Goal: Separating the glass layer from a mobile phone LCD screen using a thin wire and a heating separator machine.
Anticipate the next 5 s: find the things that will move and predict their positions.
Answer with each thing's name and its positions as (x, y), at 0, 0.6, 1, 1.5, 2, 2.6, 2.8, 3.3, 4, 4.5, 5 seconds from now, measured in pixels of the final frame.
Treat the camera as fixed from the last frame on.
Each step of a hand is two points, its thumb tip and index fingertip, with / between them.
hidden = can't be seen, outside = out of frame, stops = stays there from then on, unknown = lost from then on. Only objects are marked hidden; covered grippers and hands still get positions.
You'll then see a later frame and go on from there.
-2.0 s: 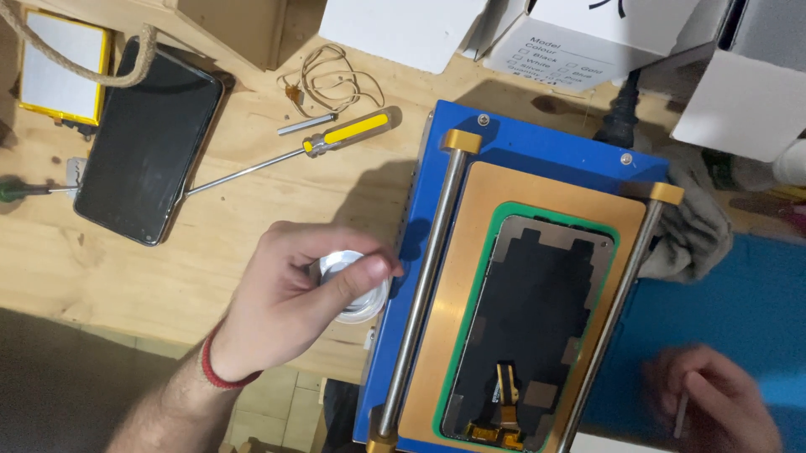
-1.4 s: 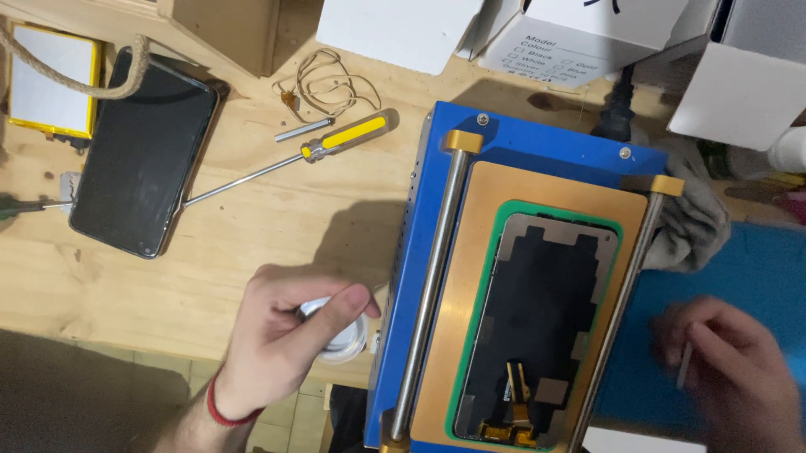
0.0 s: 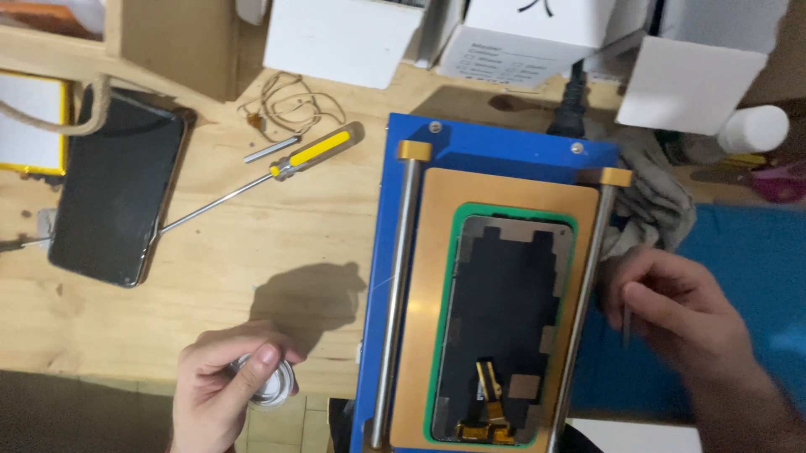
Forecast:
white spool of thin cutting wire: (266, 379) (312, 331) (315, 301) (331, 301) (329, 322) (271, 379) (257, 398) (241, 419) (240, 414) (258, 386) (292, 348)
small metal rod wire handle: (626, 321) (633, 382) (637, 401) (651, 409) (670, 369) (667, 302) (658, 280) (645, 262) (631, 301) (643, 337) (647, 383)
left hand: (274, 349)/(300, 365) (327, 301)/(342, 319) (349, 288)/(345, 289) (344, 280)/(357, 295) (346, 291)/(357, 312) (276, 357)/(289, 374) (260, 370)/(271, 386) (238, 394)/(255, 422) (245, 391)/(263, 403) (269, 361)/(287, 380) (308, 324)/(322, 339)
right hand: (628, 287)/(620, 303) (637, 340)/(624, 361) (639, 361)/(628, 379) (653, 373)/(642, 385) (669, 325)/(660, 347) (662, 264)/(651, 282) (650, 239)/(640, 255) (629, 221)/(620, 231) (623, 265)/(617, 283) (634, 299)/(626, 316) (646, 339)/(636, 358)

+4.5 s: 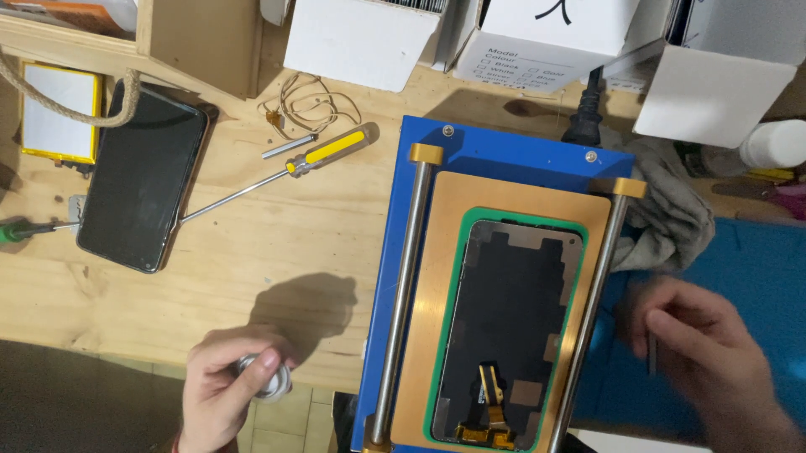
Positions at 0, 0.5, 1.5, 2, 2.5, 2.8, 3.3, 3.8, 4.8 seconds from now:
white spool of thin cutting wire: (264, 375) (299, 341) (348, 306) (320, 344) (288, 379) (270, 396) (259, 410) (272, 395) (328, 323)
small metal rod wire handle: (652, 351) (655, 397) (684, 419) (694, 388) (682, 348) (662, 332) (633, 311) (631, 342) (643, 427)
left hand: (276, 352)/(292, 372) (315, 318)/(328, 334) (374, 275)/(386, 300) (341, 311)/(358, 339) (303, 346)/(323, 371) (283, 363)/(300, 389) (262, 382)/(277, 398) (283, 366)/(299, 384) (363, 322)/(362, 327)
right hand: (645, 311)/(635, 328) (656, 353)/(644, 372) (685, 382)/(674, 393) (693, 347)/(685, 368) (677, 305)/(669, 325) (657, 289)/(645, 311) (632, 277)/(624, 293) (632, 311)/(621, 324) (647, 390)/(636, 405)

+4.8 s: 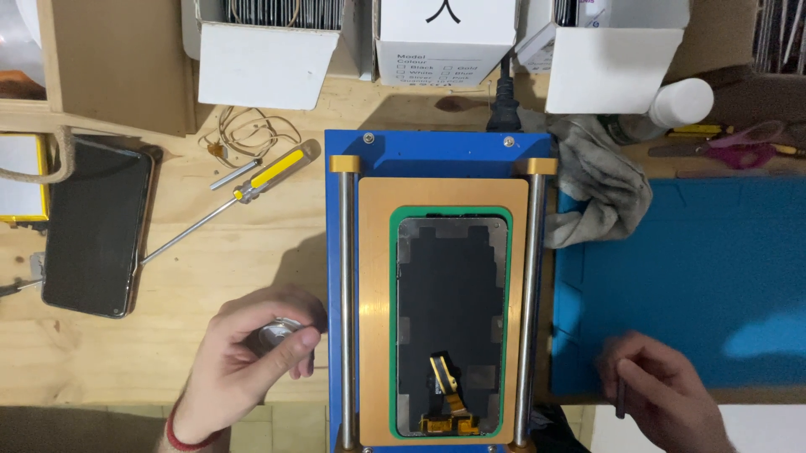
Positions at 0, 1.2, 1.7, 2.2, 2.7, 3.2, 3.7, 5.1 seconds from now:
white spool of thin cutting wire: (280, 338) (244, 406) (221, 438) (224, 436) (253, 401) (276, 357) (293, 331) (248, 421)
small metal rod wire handle: (621, 395) (606, 288) hidden hidden hidden hidden hidden hidden
left hand: (314, 333)/(315, 337) (249, 377)/(272, 390) (221, 414)/(247, 424) (228, 410)/(253, 421) (258, 382)/(281, 386) (286, 340)/(301, 346) (307, 302)/(324, 322) (252, 386)/(278, 405)
right hand: (620, 358)/(612, 374) (603, 293)/(581, 284) (579, 272)/(568, 285) (576, 272)/(568, 293) (600, 322)/(583, 344) (613, 360)/(605, 381) (619, 377)/(614, 399) (579, 276)/(571, 287)

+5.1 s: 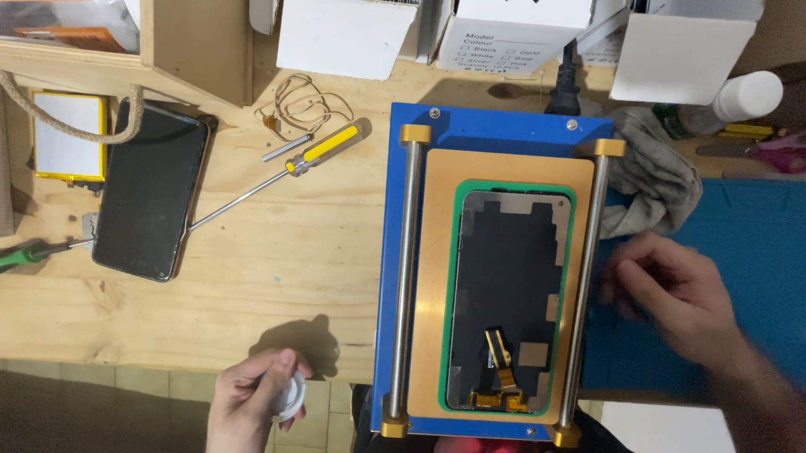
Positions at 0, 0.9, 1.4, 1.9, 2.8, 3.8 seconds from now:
white spool of thin cutting wire: (283, 394) (307, 382) (335, 340) (332, 314) (328, 333) (260, 421)
left hand: (288, 359)/(311, 381) (312, 351)/(333, 370) (344, 309)/(359, 335) (333, 288)/(350, 309) (339, 298)/(355, 326) (263, 386)/(285, 408)
right hand: (622, 270)/(612, 281) (612, 309)/(599, 326) (625, 355)/(622, 382) (635, 377)/(630, 407) (703, 343)/(681, 358) (624, 270)/(613, 290)

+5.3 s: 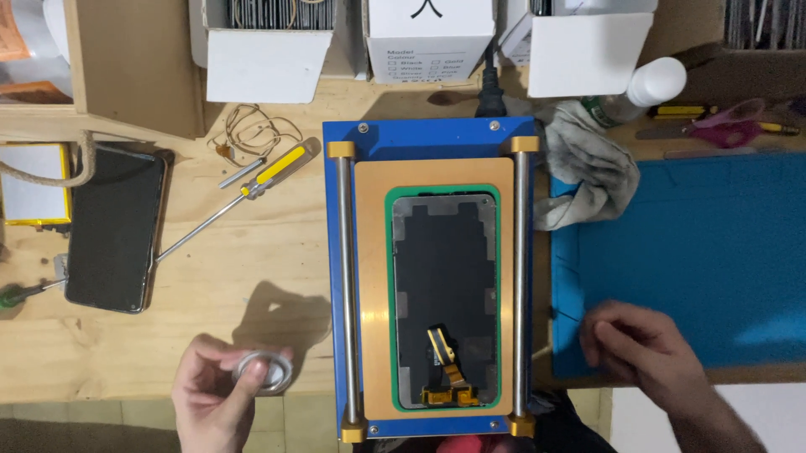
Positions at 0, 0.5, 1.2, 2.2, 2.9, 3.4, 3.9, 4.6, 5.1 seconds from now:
white spool of thin cutting wire: (263, 371) (292, 330) (293, 315) (258, 395) (230, 441) (227, 439) (240, 416) (280, 334) (301, 312)
left hand: (260, 366)/(237, 369) (297, 319)/(293, 309) (311, 293)/(319, 307) (260, 362)/(286, 377) (237, 407)/(256, 427) (223, 413)/(246, 428) (237, 389)/(262, 404) (285, 306)/(301, 323) (317, 287)/(328, 304)
right hand: (598, 324)/(589, 349) (626, 356)/(618, 382) (647, 359)/(635, 384) (619, 271)/(611, 306) (569, 245)/(559, 264) (567, 248)/(564, 276) (588, 285)/(580, 310) (618, 340)/(613, 379) (632, 370)/(623, 400)

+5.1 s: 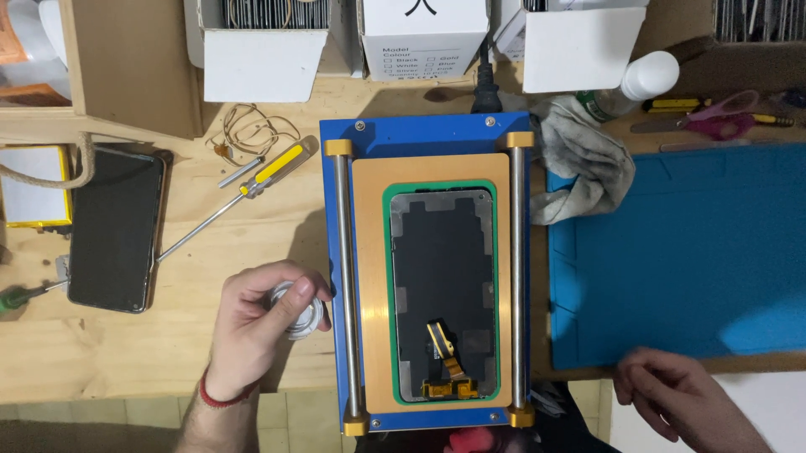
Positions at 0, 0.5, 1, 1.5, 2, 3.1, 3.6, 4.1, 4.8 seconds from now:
white spool of thin cutting wire: (296, 310) (290, 330) (258, 384) (230, 429) (232, 443) (259, 337) (281, 309) (289, 320) (253, 382)
left hand: (312, 285)/(324, 301) (299, 298)/(320, 320) (257, 351)/(285, 365) (231, 403)/(257, 412) (234, 419)/(256, 431) (256, 331)/(225, 332) (286, 295)/(305, 295) (295, 289)/(313, 310) (260, 352)/(281, 362)
right hand: (628, 362)/(618, 391) (659, 336)/(639, 345) (612, 291)/(599, 312) (558, 246)/(555, 268) (549, 237)/(543, 256) (592, 316)/(586, 344) (620, 334)/(611, 365) (647, 316)/(632, 346) (607, 271)/(595, 298)

